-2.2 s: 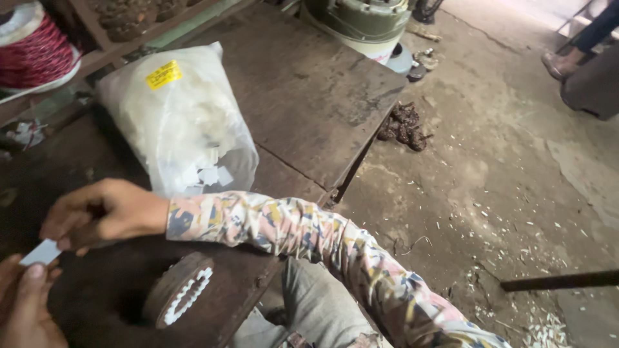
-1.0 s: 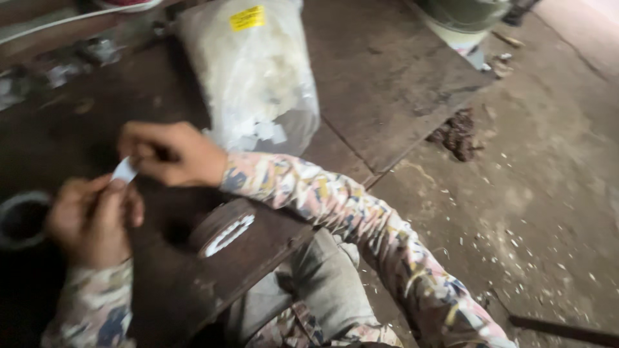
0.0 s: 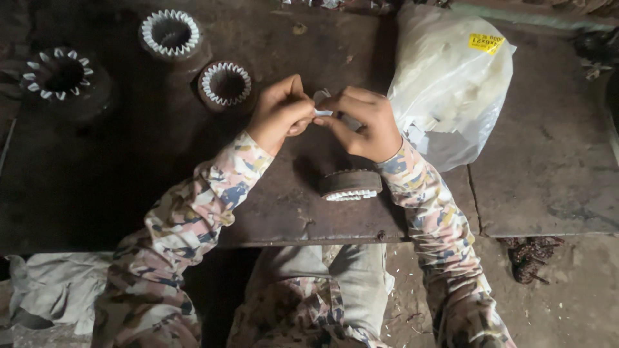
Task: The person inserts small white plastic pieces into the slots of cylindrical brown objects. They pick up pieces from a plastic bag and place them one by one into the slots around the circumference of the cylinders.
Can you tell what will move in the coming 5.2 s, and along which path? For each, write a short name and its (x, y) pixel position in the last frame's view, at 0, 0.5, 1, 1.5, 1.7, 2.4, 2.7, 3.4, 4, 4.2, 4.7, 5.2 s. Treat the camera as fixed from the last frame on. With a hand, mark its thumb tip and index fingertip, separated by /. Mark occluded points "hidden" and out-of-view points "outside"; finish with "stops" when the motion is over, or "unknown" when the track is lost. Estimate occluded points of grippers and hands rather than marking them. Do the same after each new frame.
brown slotted cylinder with white inserts: (350, 185) (350, 185) (364, 157) (366, 168) (367, 169) (374, 166) (367, 168) (364, 171) stops
small white plastic piece: (322, 113) (365, 78) (369, 139) (373, 189) (376, 187) (376, 188) (377, 188) (375, 191) (372, 194) (372, 194) hidden hidden
left hand: (310, 108)/(296, 106) (348, 185)/(357, 157) (376, 152)/(376, 132) (381, 153)/(379, 140) (384, 162)/(378, 145) (391, 184)/(391, 145) (383, 165)/(382, 143) (377, 169)/(377, 147) (378, 170)/(378, 146) stops
right hand: (325, 123)/(324, 108) (367, 84)/(376, 71) (426, 152)/(432, 156) (376, 196)/(382, 191) (378, 192)/(383, 189) (381, 200)/(381, 183) (381, 204)/(380, 189) (380, 202)/(380, 193) (376, 198)/(383, 192) (376, 197)/(384, 191) (372, 194)/(377, 190) (372, 195)/(377, 191)

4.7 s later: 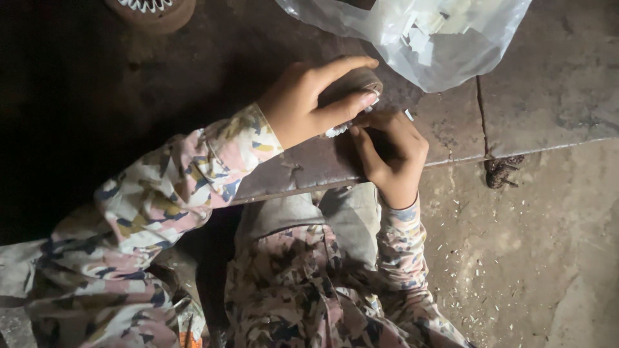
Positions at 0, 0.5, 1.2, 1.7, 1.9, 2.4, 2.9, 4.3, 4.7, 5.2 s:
brown slotted cylinder with white inserts: (350, 99) (349, 99) (356, 91) (356, 88) (356, 89) (361, 92) stops
left hand: (368, 103)/(373, 65) (368, 104)/(377, 62) (375, 107)/(389, 68) (378, 103)/(379, 52) (372, 105)/(377, 65) (352, 122)/(371, 60) (355, 114)/(370, 57) (379, 103)/(388, 57) (378, 102)/(379, 55) (349, 118)/(394, 42)
right hand: (358, 127)/(365, 122) (357, 128)/(365, 123) (355, 114)/(382, 108) (357, 113)/(384, 98) (355, 117)/(404, 71) (357, 114)/(402, 78) (357, 114)/(403, 76) (387, 107)/(402, 88) (378, 112)/(405, 86) (356, 118)/(401, 81)

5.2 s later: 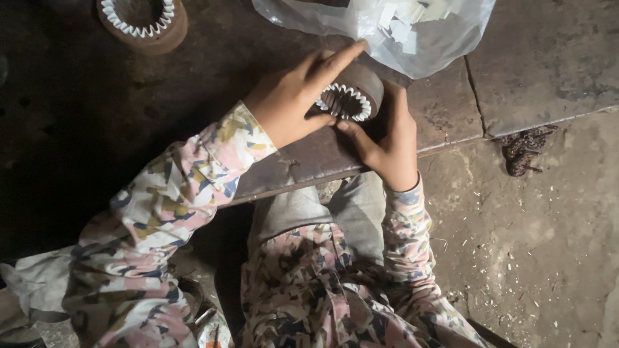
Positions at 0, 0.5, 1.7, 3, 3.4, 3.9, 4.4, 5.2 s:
brown slotted cylinder with white inserts: (349, 96) (353, 93) (349, 90) (339, 101) stops
small white plastic piece: hidden hidden hidden outside outside outside (265, 0) (261, 9)
left hand: (336, 121)/(359, 45) (338, 116)/(365, 51) (336, 124)/(364, 49) (319, 114)/(332, 63) outside outside (258, 5)/(237, 9) outside/(227, 1)
right hand: (341, 120)/(377, 80) (348, 114)/(387, 72) (388, 15)/outside outside outside outside outside (261, 25)/(255, 3)

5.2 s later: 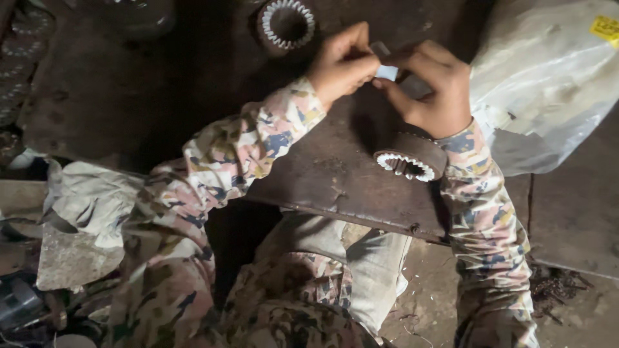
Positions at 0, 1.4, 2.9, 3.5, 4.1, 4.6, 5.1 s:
brown slotted cylinder with white inserts: (409, 159) (376, 84) (363, 72) (361, 67) (361, 69) (365, 70) (368, 69)
small white plastic piece: (386, 72) (442, 47) (374, 94) (381, 90) (373, 93) hidden hidden
left hand: (377, 62)/(360, 59) (398, 68)/(387, 50) (364, 32)/(368, 39) (359, 27)/(361, 36) (361, 29)/(363, 37) (367, 31)/(368, 36) (371, 33)/(372, 34)
right hand: (384, 83)/(390, 66) (450, 57)/(457, 50) (379, 108)/(387, 95) (383, 101)/(390, 92) (380, 102)/(381, 91) (379, 97)/(384, 89) (381, 98)/(387, 90)

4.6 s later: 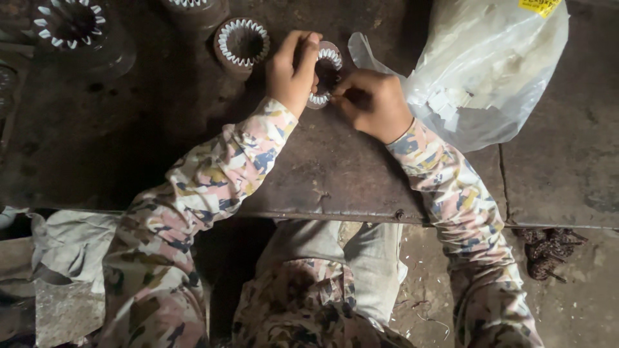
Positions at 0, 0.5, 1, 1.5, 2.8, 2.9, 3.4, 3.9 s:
brown slotted cylinder with white inserts: (323, 74) (325, 73) (328, 75) (329, 74) (344, 75) stops
left hand: (317, 38)/(320, 41) (320, 39)/(323, 39) (323, 39)/(324, 36) (322, 39)/(324, 37) (350, 64)/(351, 52) stops
right hand: (339, 99)/(342, 91) (341, 99)/(345, 91) (338, 99)/(341, 91) (341, 97)/(343, 93) (445, 112)/(445, 100) (435, 107)/(440, 87) (432, 103)/(438, 95) (428, 104)/(439, 98)

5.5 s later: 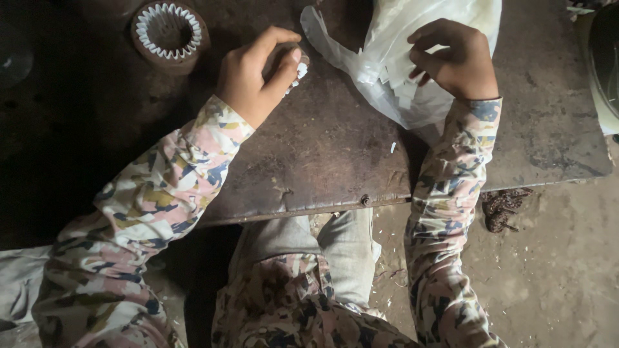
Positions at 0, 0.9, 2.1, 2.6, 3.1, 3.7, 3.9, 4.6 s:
brown slotted cylinder with white inserts: (289, 68) (282, 84) (282, 84) (282, 84) (282, 84) (271, 62) (266, 61) (271, 55)
small white plastic piece: hidden hidden (290, 17) (281, 25) (273, 35) (305, 7) (289, 56) hidden
left hand: (296, 54)/(296, 39) (288, 29)/(275, 2) (278, 24)/(270, 28) (268, 24)/(251, 27) (266, 25)/(261, 16) (276, 20)/(269, 24) (258, 14)/(251, 30) (259, 11)/(251, 25)
right hand: (414, 57)/(415, 42) outside (306, 12)/(316, 11) (290, 27)/(298, 17) (294, 47)/(298, 40) (316, 19)/(320, 10) (304, 60)/(300, 50) (312, 84)/(289, 57)

